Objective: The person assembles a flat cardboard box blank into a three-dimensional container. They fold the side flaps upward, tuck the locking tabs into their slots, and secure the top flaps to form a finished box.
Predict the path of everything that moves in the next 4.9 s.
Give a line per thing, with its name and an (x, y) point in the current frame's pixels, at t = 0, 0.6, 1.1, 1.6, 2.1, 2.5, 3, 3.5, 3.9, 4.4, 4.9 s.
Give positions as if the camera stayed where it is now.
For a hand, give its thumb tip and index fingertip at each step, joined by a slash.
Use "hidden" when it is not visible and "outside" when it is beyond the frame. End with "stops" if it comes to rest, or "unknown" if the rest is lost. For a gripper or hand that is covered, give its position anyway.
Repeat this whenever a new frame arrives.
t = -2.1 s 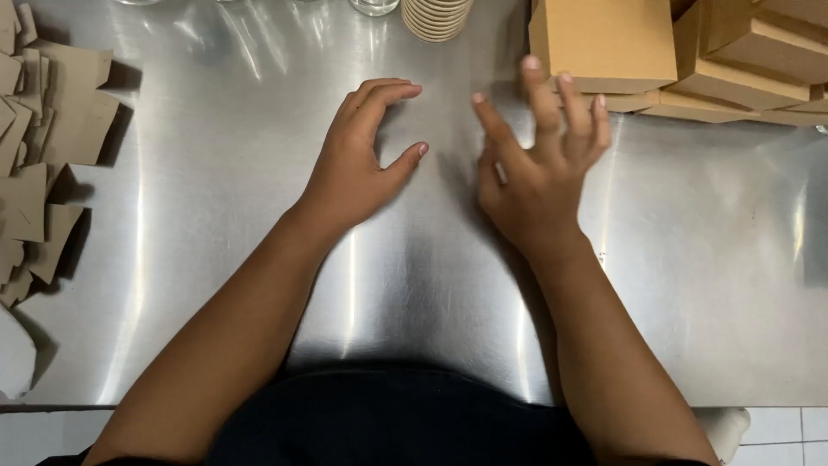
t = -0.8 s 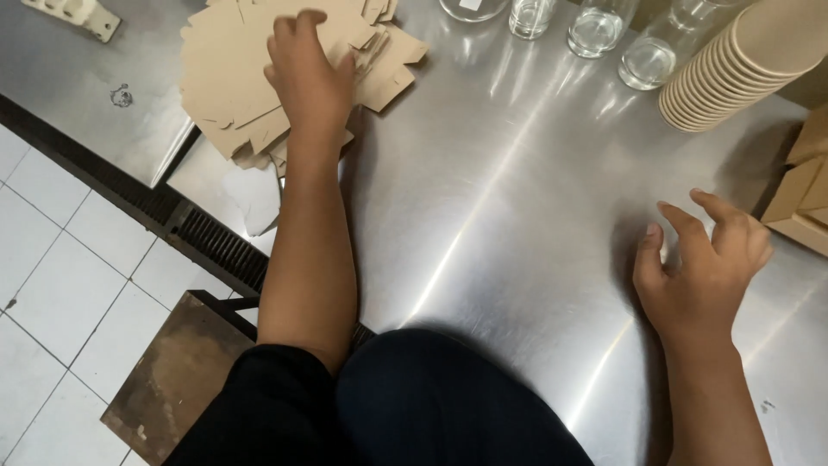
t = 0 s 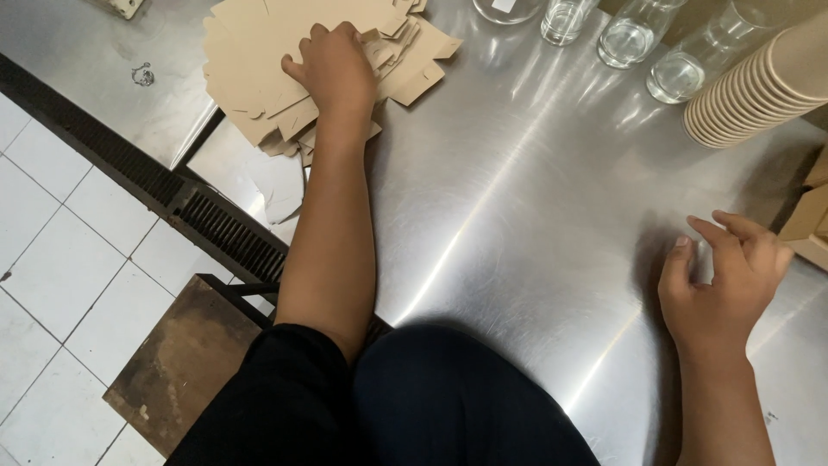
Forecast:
flat brown cardboard box blank: (287, 47) (479, 197) (460, 249) (477, 240) (484, 223) (502, 250) (515, 244) (526, 239) (536, 247) (532, 248) (529, 251)
left hand: (348, 63)/(363, 50) (522, 240)/(526, 246) (438, 186)/(447, 139) (424, 196)/(408, 130) (417, 222)/(404, 210) (417, 113)/(408, 122) (455, 107)/(458, 114) (469, 134)/(478, 108) (478, 153)/(478, 136) (476, 129)/(468, 139) (467, 135)/(455, 158)
right hand: (692, 240)/(690, 225) (616, 189)/(622, 160) (539, 209)/(550, 131) (585, 144)/(606, 113) (559, 160)/(581, 130) (554, 165)/(578, 109) (553, 152)/(564, 134) (571, 141)/(579, 132) (557, 141)/(570, 136) stops

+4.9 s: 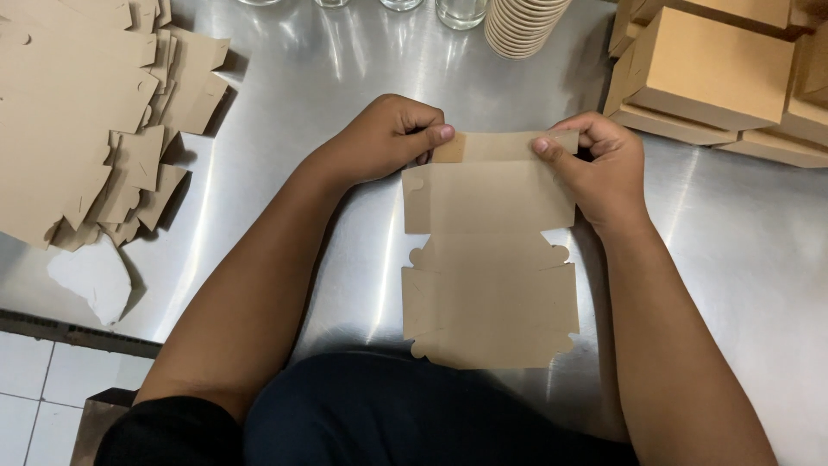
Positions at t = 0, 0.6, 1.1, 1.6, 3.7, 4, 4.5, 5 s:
flat brown cardboard box blank: (489, 246) (492, 247) (489, 247) (492, 241) (480, 222) (474, 223) (475, 231) (471, 235)
left hand: (447, 136)/(436, 159) (452, 164)/(441, 161) (446, 141)/(433, 165) (449, 151)/(432, 155) (446, 113)/(427, 134) (443, 113)/(428, 129) (455, 123)/(447, 136) (453, 120)/(445, 133)
right hand: (543, 140)/(556, 137) (547, 139)/(560, 137) (547, 138)/(560, 136) (556, 132)/(568, 132) (757, 385)/(781, 396) (627, 126)/(626, 131) (562, 136)/(554, 139) (547, 142)/(541, 135)

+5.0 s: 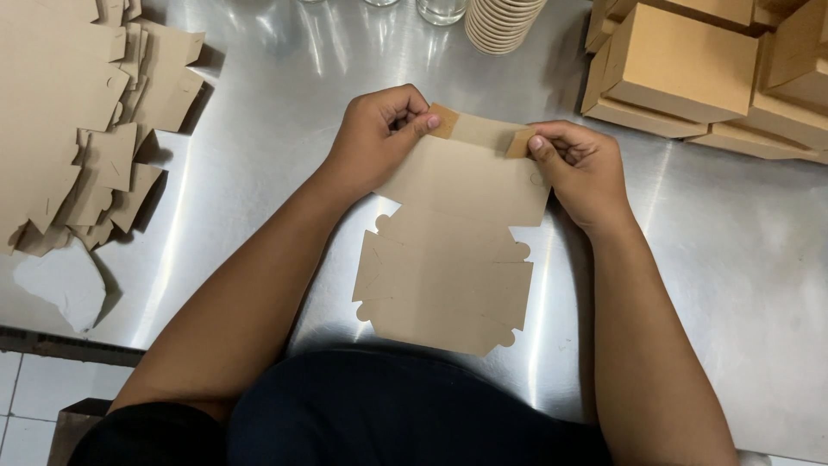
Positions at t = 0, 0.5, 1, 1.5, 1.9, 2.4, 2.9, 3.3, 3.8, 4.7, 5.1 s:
flat brown cardboard box blank: (454, 230) (456, 236) (451, 238) (448, 241) (457, 233) (468, 226) (467, 222) (461, 215) (460, 216) (415, 226) (421, 228)
left hand: (434, 117)/(426, 130) (441, 127)/(428, 141) (441, 126)/(426, 138) (442, 128)/(426, 141) (440, 126)/(429, 134) (436, 124)/(435, 115) (432, 121)/(437, 126) (425, 108)/(441, 89) (443, 143)/(442, 81) (432, 140)/(424, 107) (438, 145)/(434, 93)
right hand: (526, 138)/(520, 131) (521, 143)/(528, 157) (510, 162)/(530, 169) (528, 135)/(544, 166) (526, 141)/(541, 164) (537, 145)/(549, 130) (551, 150)/(538, 147) (544, 150)/(529, 145) (541, 144)/(530, 144) (498, 173)/(521, 201) (501, 169)/(510, 188)

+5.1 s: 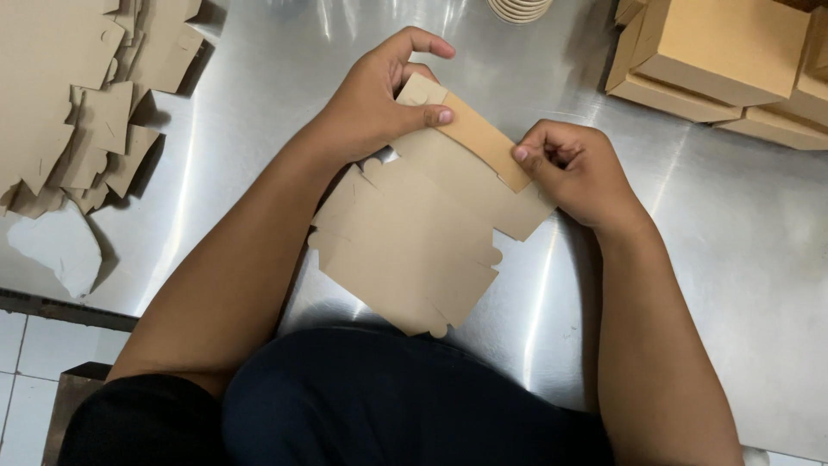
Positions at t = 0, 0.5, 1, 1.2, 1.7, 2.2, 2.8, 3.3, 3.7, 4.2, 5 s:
flat brown cardboard box blank: (430, 207) (418, 200) (407, 199) (404, 191) (404, 201) (415, 214) (426, 223) (426, 224) (429, 215) (433, 194) (434, 182)
left hand: (452, 118)/(450, 62) (449, 118)/(451, 121) (449, 109)/(424, 131) (448, 104)/(427, 129) (463, 126)/(438, 144) (476, 142)/(456, 153) (482, 151)/(460, 165) (479, 160)/(458, 170) (477, 145)/(474, 152) (461, 110)/(470, 106) (448, 89)/(456, 91)
right hand: (517, 148)/(525, 169) (510, 149)/(525, 180) (504, 158)/(513, 178) (502, 153)/(513, 183) (491, 155)/(518, 189) (495, 147)/(522, 184) (502, 139)/(529, 179) (495, 146)/(504, 177) (499, 142)/(515, 177) (508, 137)/(519, 166) (529, 124)/(541, 155)

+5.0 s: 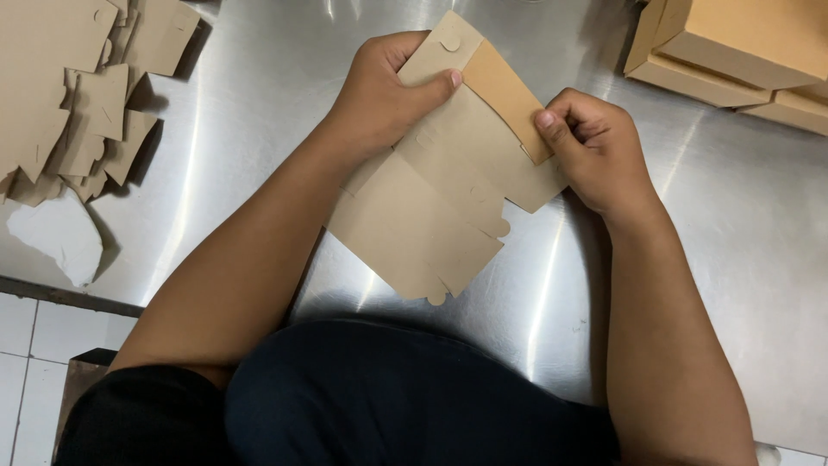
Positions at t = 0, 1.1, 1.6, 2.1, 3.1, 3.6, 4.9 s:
flat brown cardboard box blank: (440, 171) (484, 183) (472, 178) (477, 190) (473, 153) (469, 158) (484, 148)
left hand: (456, 72)/(463, 75) (456, 97)/(463, 60) (449, 53)/(436, 81) (480, 116)/(448, 30) (407, 34)/outside (411, 34)/outside (457, 91)/(462, 82)
right hand: (541, 109)/(552, 143) (593, 77)/(582, 104) (577, 107)/(582, 72) (582, 91)/(587, 100) (565, 101)/(552, 105) (520, 144)/(531, 106) (561, 95)/(560, 142)

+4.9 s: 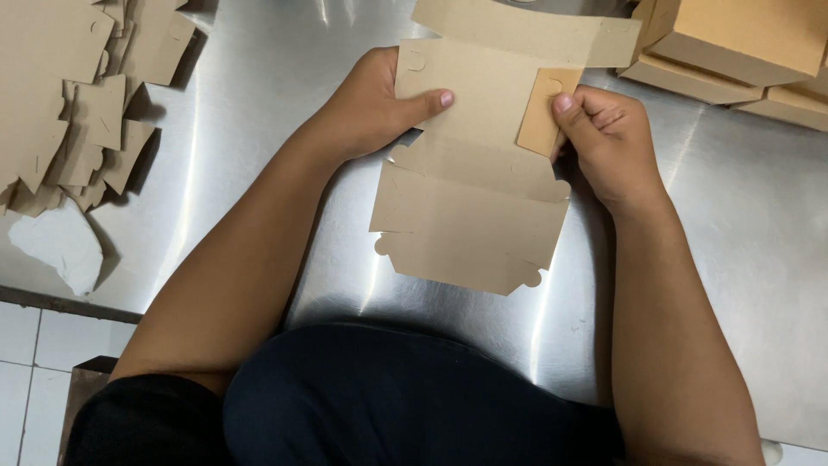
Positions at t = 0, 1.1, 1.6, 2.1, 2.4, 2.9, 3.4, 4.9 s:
flat brown cardboard box blank: (479, 150) (471, 168) (461, 178) (470, 148) (472, 148) (466, 162) (468, 163) (480, 134)
left hand: (450, 95)/(456, 85) (446, 113)/(455, 103) (444, 120)/(455, 109) (444, 89)/(453, 71) (443, 91)/(450, 76) (443, 107)/(451, 98) (446, 108)/(452, 101) (449, 82)/(447, 67)
right hand: (553, 96)/(554, 143) (562, 94)/(562, 162) (545, 117)/(551, 140) (521, 149)/(551, 165) (531, 131)/(557, 173) (524, 150)/(536, 154) (541, 113)/(542, 170) (514, 117)/(576, 82)

